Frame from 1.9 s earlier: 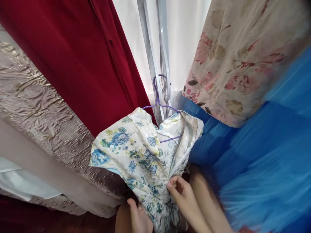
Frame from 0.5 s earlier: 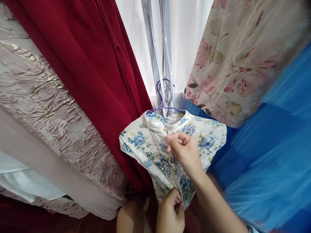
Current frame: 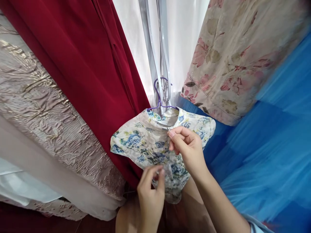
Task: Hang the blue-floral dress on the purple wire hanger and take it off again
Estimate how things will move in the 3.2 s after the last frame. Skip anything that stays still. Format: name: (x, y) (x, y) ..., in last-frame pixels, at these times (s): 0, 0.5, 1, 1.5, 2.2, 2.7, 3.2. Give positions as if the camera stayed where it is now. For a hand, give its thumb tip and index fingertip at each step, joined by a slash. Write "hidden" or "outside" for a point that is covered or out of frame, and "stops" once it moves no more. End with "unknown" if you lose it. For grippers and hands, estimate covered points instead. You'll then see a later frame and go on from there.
blue-floral white dress: (161, 150) (165, 152) (165, 146) (185, 159) (204, 201) (198, 175) (169, 166)
left hand: (164, 173)/(166, 170) (157, 122)/(159, 121) (108, 132)/(108, 132) (151, 157)/(152, 155) (183, 217)/(179, 199) (161, 207)/(165, 206) (139, 192)/(138, 190)
right hand: (170, 132)/(168, 137) (166, 132)/(168, 138) (172, 167)/(174, 173) (174, 185)/(176, 181) (207, 184)/(209, 192) (220, 110)/(215, 114) (174, 112)/(177, 114)

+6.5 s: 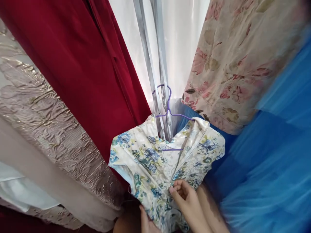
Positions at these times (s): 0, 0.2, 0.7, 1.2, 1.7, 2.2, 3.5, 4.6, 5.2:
blue-floral white dress: (163, 172) (164, 169) (167, 166) (174, 163) (168, 163) (167, 166) (178, 157) (204, 173) (216, 222)
left hand: (153, 199)/(158, 191) (158, 201)/(156, 195) (164, 205)/(157, 199) (181, 202)/(183, 207) (183, 208)/(183, 212) (190, 211)/(187, 213) (123, 141)/(124, 144) (201, 183)/(201, 189) (182, 232)/(185, 218)
right hand: (171, 187)/(173, 188) (170, 185)/(174, 194) (183, 191)/(188, 202) (180, 201)/(188, 212) (175, 174)/(177, 184) (169, 132)/(169, 138) (177, 172)/(179, 177) (186, 213)/(182, 198) (208, 206)/(206, 209)

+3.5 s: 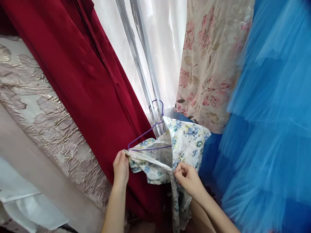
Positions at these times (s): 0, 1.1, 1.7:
blue-floral white dress: (175, 159) (196, 168) (209, 206)
left hand: (127, 149)/(127, 153) (193, 175)/(194, 181) (184, 222)/(187, 214)
right hand: (176, 172)/(178, 176) (185, 204)/(180, 192) (198, 190)/(198, 194)

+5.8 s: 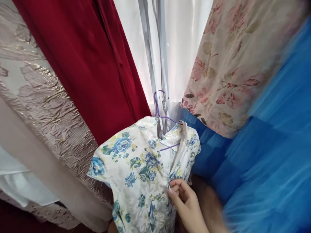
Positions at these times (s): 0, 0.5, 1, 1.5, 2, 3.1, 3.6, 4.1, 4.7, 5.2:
blue-floral white dress: (146, 178) (146, 174) (161, 163) (160, 169) (158, 173) (165, 163) (170, 173) (187, 185) (194, 230) (209, 195)
right hand: (169, 190)/(169, 188) (167, 193)/(173, 207) (160, 208)/(163, 224) (155, 140)/(157, 151) (160, 141)/(159, 149) (162, 194)/(168, 205) (170, 198)/(175, 208) unknown

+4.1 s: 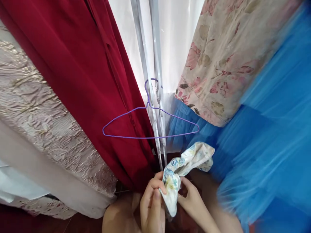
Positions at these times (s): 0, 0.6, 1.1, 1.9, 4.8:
blue-floral white dress: (180, 170) (185, 207) (200, 177) (165, 163) hidden
left hand: (156, 189)/(163, 198) (172, 194)/(176, 187) (173, 203)/(168, 210) (115, 172)/(117, 171) unknown

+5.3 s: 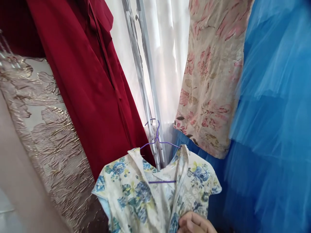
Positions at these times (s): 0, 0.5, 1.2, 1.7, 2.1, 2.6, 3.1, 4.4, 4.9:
blue-floral white dress: hidden (162, 198) (164, 193) (165, 196) (165, 193) (164, 192) (162, 184) outside outside

